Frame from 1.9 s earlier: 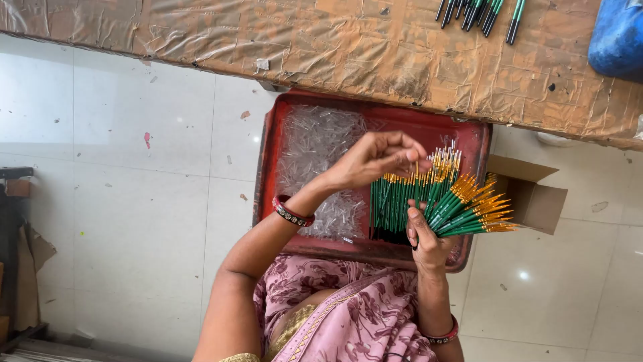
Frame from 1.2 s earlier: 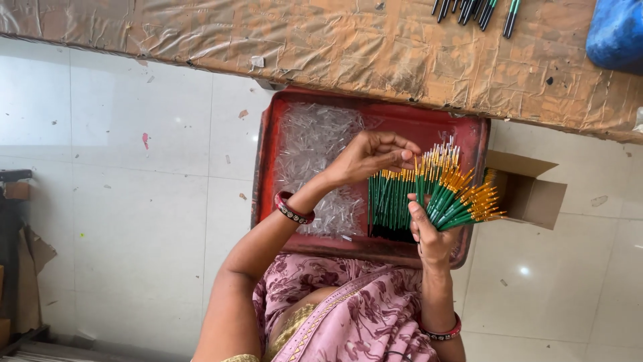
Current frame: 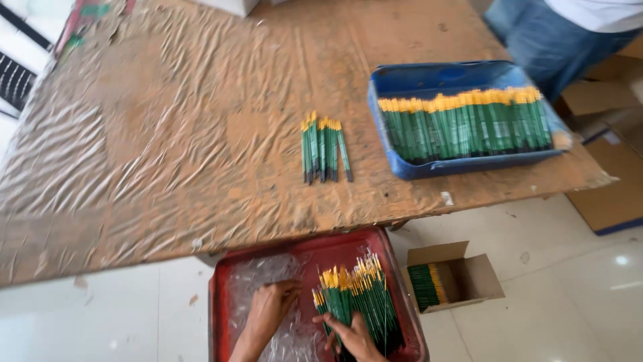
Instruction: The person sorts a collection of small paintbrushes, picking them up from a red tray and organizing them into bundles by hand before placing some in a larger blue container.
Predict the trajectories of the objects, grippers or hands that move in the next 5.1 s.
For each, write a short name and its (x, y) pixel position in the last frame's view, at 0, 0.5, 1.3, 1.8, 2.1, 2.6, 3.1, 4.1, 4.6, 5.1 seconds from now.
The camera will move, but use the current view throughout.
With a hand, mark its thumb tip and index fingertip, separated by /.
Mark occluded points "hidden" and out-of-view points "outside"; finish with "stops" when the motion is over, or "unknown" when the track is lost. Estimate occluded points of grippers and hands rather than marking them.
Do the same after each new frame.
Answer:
bundle of green paintbrushes with yellow tips: (339, 300) (337, 301) (335, 303) (339, 307) (335, 308) (328, 309) (345, 301) hidden hidden (353, 296)
left hand: (297, 291)/(297, 284) (279, 289)/(282, 285) (285, 283)/(284, 284) (305, 305)/(308, 301) (315, 308)/(317, 308) (317, 315)/(321, 312) (312, 312)/(313, 306) (280, 278)/(281, 277) (280, 275)/(282, 274) (280, 283)/(283, 277)
right hand: (331, 309)/(328, 310) (330, 322)/(332, 308) (322, 310)/(323, 308) (323, 322)/(334, 309) unknown

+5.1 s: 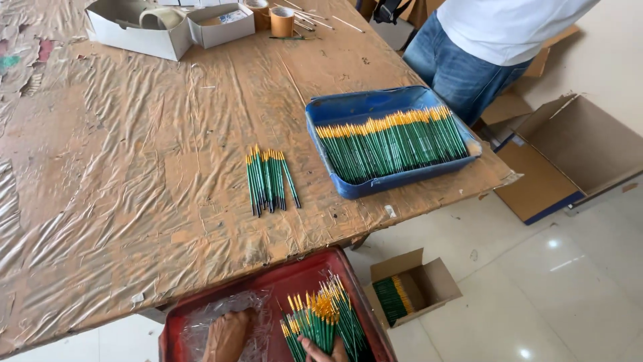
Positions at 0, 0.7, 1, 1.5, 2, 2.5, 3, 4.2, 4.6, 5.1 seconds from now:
bundle of green paintbrushes with yellow tips: (320, 324) (332, 309) (326, 324) (329, 338) (310, 350) (322, 336) (311, 350) (303, 346) (296, 352) (331, 318)
left hand: (242, 325)/(245, 318) (250, 339)/(255, 344) (253, 338)/(254, 326) (252, 314)/(266, 308) (263, 323)/(266, 319) (259, 323)/(269, 317) (264, 331)/(268, 326) (250, 333)/(248, 326) (250, 328)/(249, 331) (247, 333)/(247, 336)
right hand: (310, 336)/(316, 324) (314, 321)/(312, 325) (305, 346)/(303, 349) outside/(303, 355) (294, 358)/(296, 354) (296, 359)/(296, 353) (292, 361)/(295, 354) outside outside (311, 333)/(306, 339)

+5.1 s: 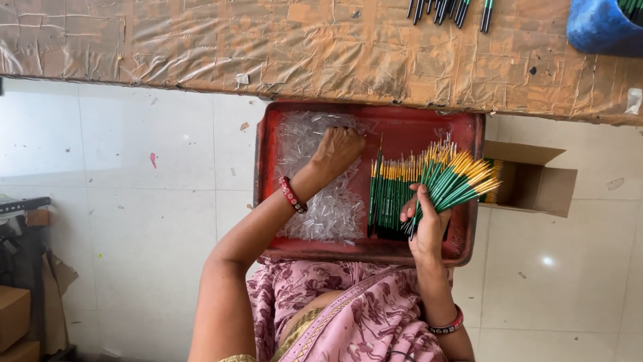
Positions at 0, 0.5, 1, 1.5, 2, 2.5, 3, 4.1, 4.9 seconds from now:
bundle of green paintbrushes with yellow tips: (453, 185) (448, 197) (449, 208) (446, 207) (419, 197) (446, 201) (406, 192) (431, 198) (435, 184)
left hand: (351, 145)/(349, 147) (385, 159)/(393, 150) (395, 152)/(403, 144) (391, 151)/(402, 148) (379, 166)/(382, 145) (388, 151)/(403, 146) (389, 154)/(388, 150) (396, 161)/(388, 162) (360, 172)/(359, 176)
right hand: (422, 187)/(412, 188) (410, 198)/(408, 196) (403, 208)/(409, 205) (400, 208)/(406, 204) (396, 195)/(397, 193) (401, 206)/(402, 201) (397, 192)/(404, 191) (397, 199)/(399, 191) (409, 184)/(409, 175)

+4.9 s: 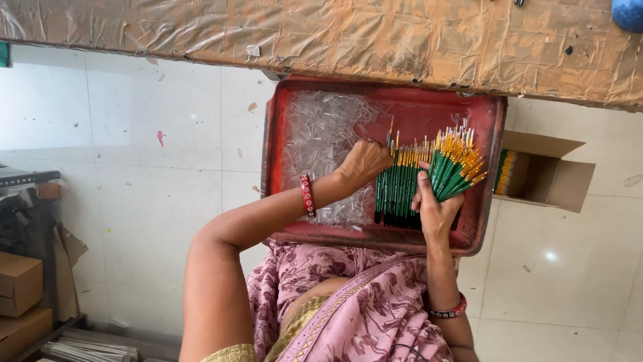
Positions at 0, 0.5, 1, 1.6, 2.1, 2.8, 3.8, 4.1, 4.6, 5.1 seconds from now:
bundle of green paintbrushes with yellow tips: (452, 175) (476, 177) (468, 193) (430, 188) (462, 185) (434, 178) (459, 188) (438, 175) (470, 177) (476, 177)
left hand: (373, 158)/(371, 162) (370, 148)/(370, 145) (411, 141)/(423, 134) (405, 143)/(408, 140) (408, 140)/(417, 136) (407, 152)/(405, 138) (414, 150)/(412, 151) (387, 121)/(384, 116) (360, 138)/(361, 138) (368, 153)/(376, 146)
right hand: (424, 174)/(425, 164) (441, 177)/(441, 161) (419, 192)/(415, 190) (409, 186)/(410, 184) (420, 186)/(417, 179) (417, 174)/(420, 169) (413, 189)/(415, 181) (431, 176)/(435, 173) (445, 173)/(441, 170) (447, 176)/(440, 170)

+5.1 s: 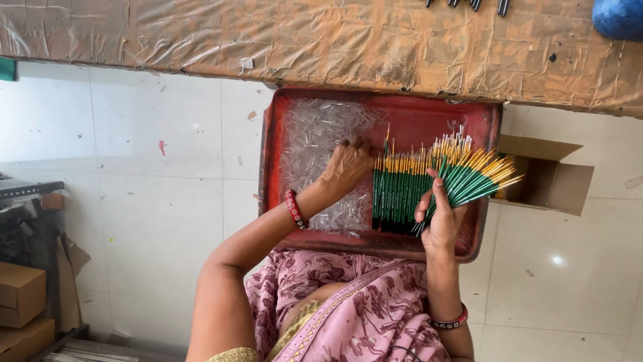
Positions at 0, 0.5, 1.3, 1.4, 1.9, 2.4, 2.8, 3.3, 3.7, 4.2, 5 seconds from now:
bundle of green paintbrushes with yellow tips: (468, 181) (460, 200) (460, 188) (460, 187) (459, 199) (447, 185) (459, 196) (439, 195) (445, 177) (454, 182) (464, 193)
left hand: (362, 160)/(371, 153) (405, 144)/(417, 141) (399, 160)/(397, 150) (402, 158)/(403, 152) (405, 156)/(416, 153) (393, 161)/(395, 139) (402, 148)/(415, 145) (403, 161)/(398, 163) (339, 127)/(341, 127) (347, 141)/(349, 142) (399, 152)/(410, 151)
right hand: (440, 181)/(433, 175) (412, 200)/(413, 197) (428, 183)/(427, 173) (427, 188)/(422, 179) (411, 199)/(412, 195) (421, 181)/(425, 171) (413, 200)/(414, 192) (406, 194)/(408, 186) (436, 177)/(446, 165) (426, 181)/(430, 171) (417, 194)/(413, 193)

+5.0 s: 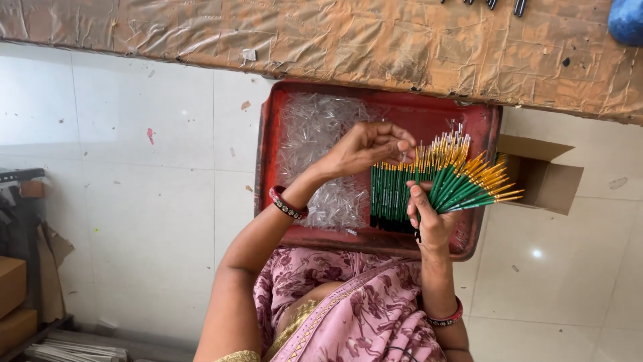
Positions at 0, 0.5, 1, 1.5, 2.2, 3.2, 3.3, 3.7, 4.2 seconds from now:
bundle of green paintbrushes with yellow tips: (465, 187) (445, 195) (465, 181) (467, 189) (457, 180) (456, 177) (461, 180) (464, 195) (438, 186)
left hand: (401, 144)/(412, 143) (406, 153)/(411, 149) (406, 147)/(415, 140) (412, 148)/(421, 146) (408, 144)/(421, 136) (399, 155)/(399, 147) (403, 151)/(409, 146) (407, 130)/(421, 130) (403, 145)/(406, 130)
right hand: (417, 187)/(413, 186) (415, 188)/(412, 185) (424, 182)/(418, 177) (417, 189)/(415, 183) (421, 181)/(412, 175) (427, 177)/(423, 168) (424, 181)/(419, 172) (416, 194)/(418, 187) (426, 185)/(431, 191)

